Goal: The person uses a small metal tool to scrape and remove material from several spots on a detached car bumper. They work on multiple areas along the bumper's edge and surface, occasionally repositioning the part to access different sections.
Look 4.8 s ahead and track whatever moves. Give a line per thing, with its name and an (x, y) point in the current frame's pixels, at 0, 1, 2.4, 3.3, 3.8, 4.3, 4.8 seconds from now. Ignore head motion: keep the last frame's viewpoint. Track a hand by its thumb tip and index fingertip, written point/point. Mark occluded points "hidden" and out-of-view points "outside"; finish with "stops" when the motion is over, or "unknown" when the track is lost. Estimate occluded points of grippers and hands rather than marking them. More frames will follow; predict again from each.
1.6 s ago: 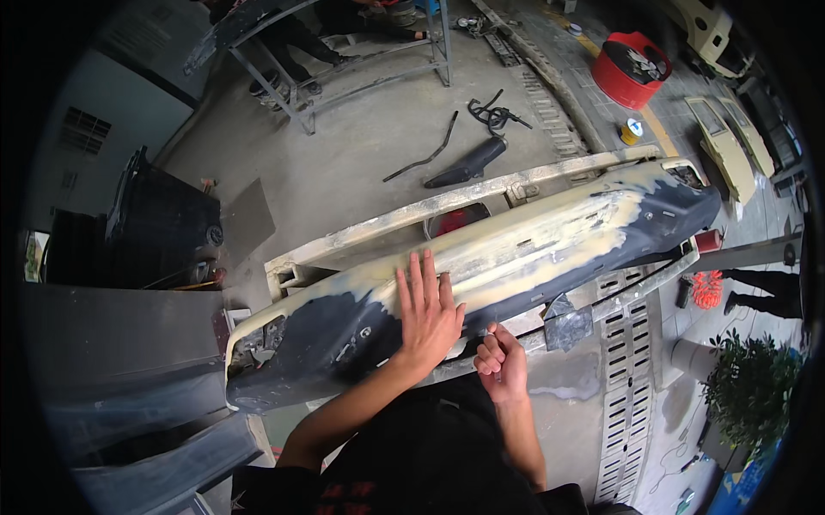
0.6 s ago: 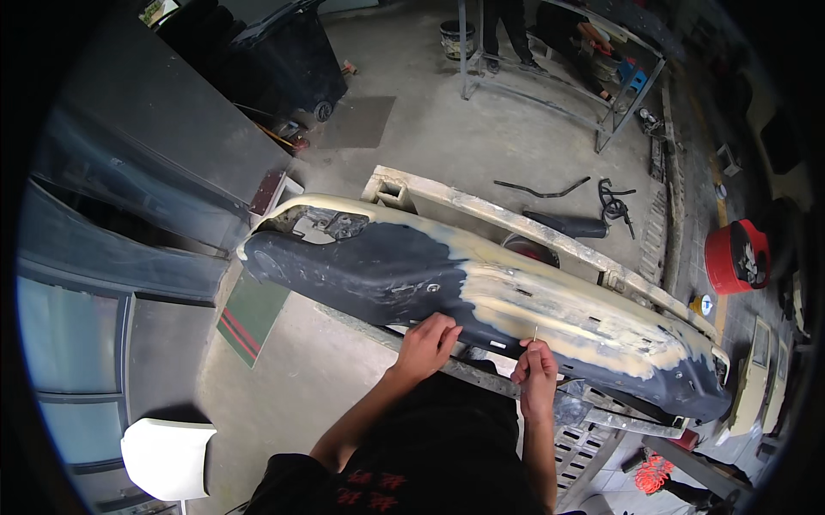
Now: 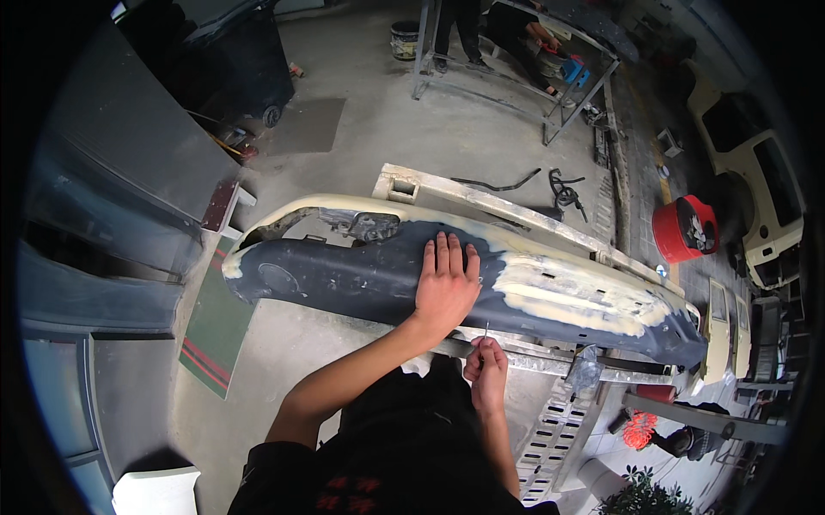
small metal screwdriver with blue handle: (485, 337) (452, 303) (457, 303) stops
left hand: (475, 283)/(469, 248) (471, 302)/(485, 236) (467, 290)/(488, 236) unknown
right hand: (486, 341)/(477, 344) (451, 316)/(455, 298) (452, 310)/(462, 289) (464, 318)/(470, 296) stops

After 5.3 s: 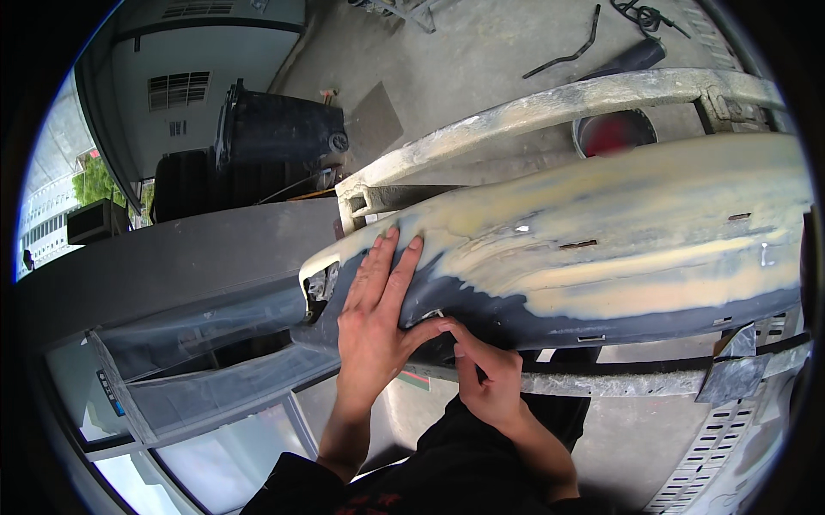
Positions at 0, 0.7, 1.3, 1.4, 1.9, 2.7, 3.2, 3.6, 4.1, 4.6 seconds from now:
small metal screwdriver with blue handle: (455, 339) (502, 333) (481, 319) (477, 319) (476, 322) (464, 322) (475, 313) (474, 314) (468, 314) (491, 306)
left hand: (449, 325)/(416, 245) (436, 313)/(418, 242) (466, 320)/(399, 257) (464, 316)/(399, 255) (457, 314)/(396, 258) (457, 311)/(400, 258) (459, 310)/(398, 259) (458, 311)/(399, 258) (456, 308)/(399, 258) (445, 308)/(398, 255)
right hand: (466, 352)/(453, 323) (528, 353)/(508, 326) (512, 329)/(491, 314) (510, 330)/(489, 313) (505, 329)/(498, 326) (495, 330)/(490, 328) (515, 318)/(506, 312) (512, 319)/(506, 314) (508, 318)/(494, 304) (518, 311)/(512, 303)

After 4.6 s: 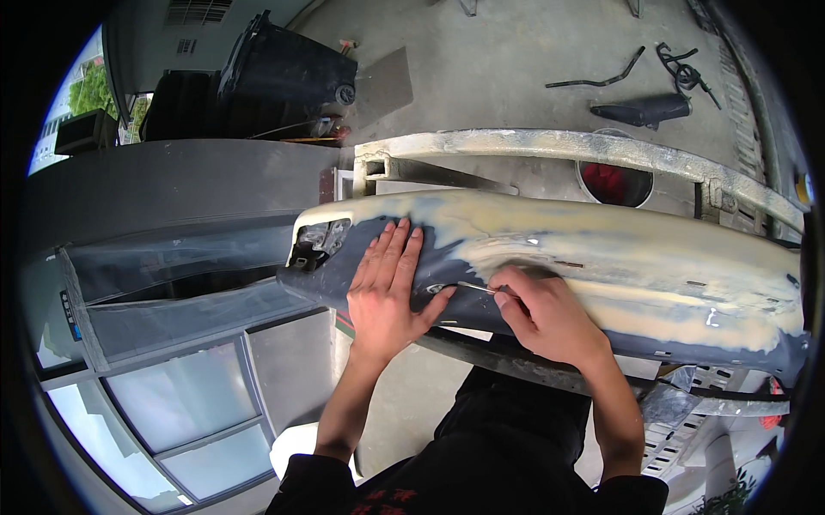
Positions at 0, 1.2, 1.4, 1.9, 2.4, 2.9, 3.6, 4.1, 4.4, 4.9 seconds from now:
small metal screwdriver with blue handle: (487, 290) (479, 214) (439, 219) (412, 235) (404, 294) (406, 297) (406, 305) (413, 299) (423, 275) (413, 297)
left hand: (445, 283)/(419, 228) (405, 297)/(412, 309) (437, 317)/(444, 323) (476, 278)/(463, 295) (476, 268)/(466, 289) (471, 269)/(464, 288) (461, 276)/(461, 290) (470, 272)/(464, 290) stops
right hand: (508, 299)/(505, 292) (465, 144)/(474, 213) (417, 161)/(449, 216) (363, 194)/(393, 212) (336, 220)/(375, 253) (341, 231)/(382, 255) (341, 241)/(387, 257) (355, 234)/(402, 246) (352, 196)/(392, 219) (358, 227)/(404, 246)

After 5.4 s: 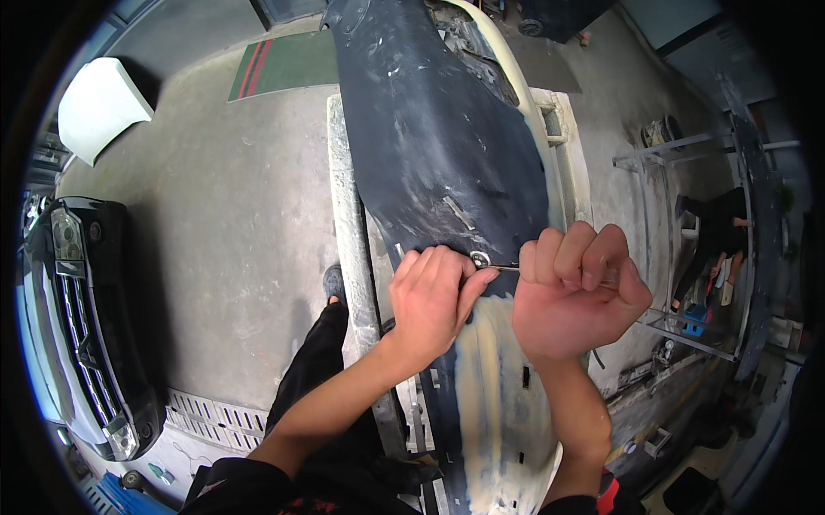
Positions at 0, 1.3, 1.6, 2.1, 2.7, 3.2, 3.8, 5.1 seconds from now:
left hand: (488, 271)/(465, 276) (503, 280)/(494, 301) (502, 279)/(493, 297) (503, 278)/(493, 294) (501, 285)/(501, 285) (498, 285)/(499, 287) (501, 284)/(498, 290) (502, 279)/(490, 299)
right hand: (634, 265)/(594, 283) (633, 278)/(600, 315) (623, 275)/(591, 310) (627, 271)/(600, 308) (619, 283)/(589, 319) (619, 294)/(586, 327) (621, 288)/(587, 326) (624, 281)/(590, 316)

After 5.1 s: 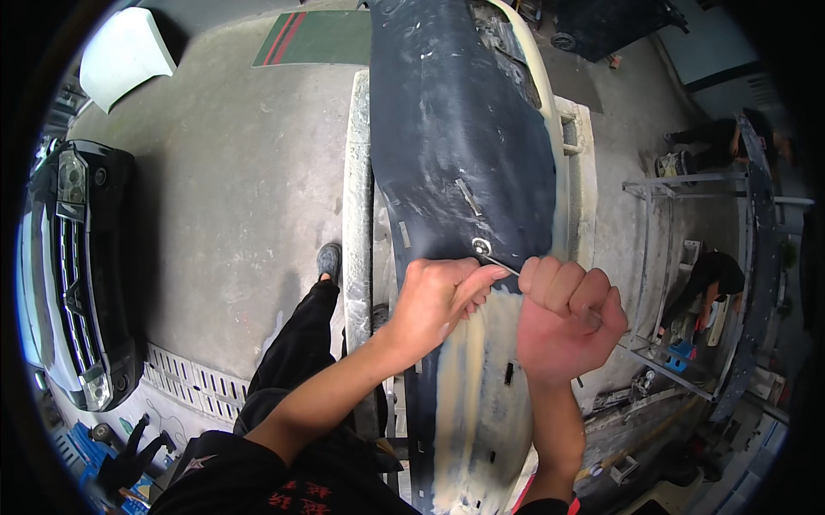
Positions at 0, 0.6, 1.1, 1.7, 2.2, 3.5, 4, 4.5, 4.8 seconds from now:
small metal screwdriver with blue handle: (511, 269) (514, 270) (506, 267) (533, 362) (479, 512) (332, 20) (368, 31) stops
left hand: (499, 272)/(483, 291) (500, 270)/(484, 290) (500, 272)/(486, 290) (489, 252)/(463, 256) (472, 268)/(464, 260) (336, 37)/(338, 54) (371, 17)/(379, 20) stops
right hand: (619, 288)/(581, 318) (626, 294)/(586, 322) (613, 287)/(580, 314) (632, 344)/(604, 375) outside (321, 25)/(312, 29) (366, 32)/(350, 40) stops

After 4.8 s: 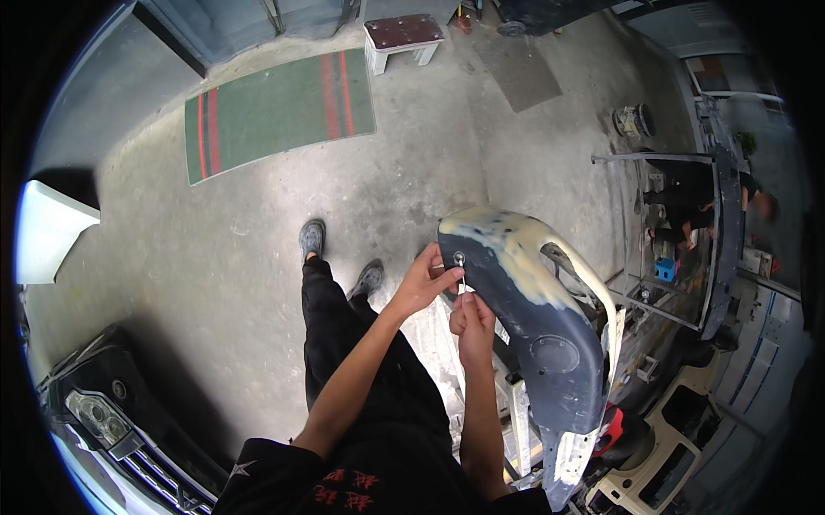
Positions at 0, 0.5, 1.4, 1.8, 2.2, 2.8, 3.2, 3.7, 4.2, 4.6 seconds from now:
left hand: (461, 271)/(457, 257) (464, 266)/(462, 255) (460, 255)/(464, 253) (446, 244)/(460, 255) (449, 245)/(459, 250) (467, 259)/(462, 256) (466, 267)/(464, 253) (470, 268)/(467, 249) (470, 267)/(468, 248) (465, 254)/(468, 252)
right hand: (469, 295)/(459, 308) (467, 291)/(454, 305) (474, 299)/(464, 317) (468, 292)/(458, 310) (476, 295)/(465, 310) (478, 298)/(467, 312) (476, 294)/(465, 311) (476, 290)/(465, 308) (475, 289)/(466, 306) (483, 302)/(474, 323)

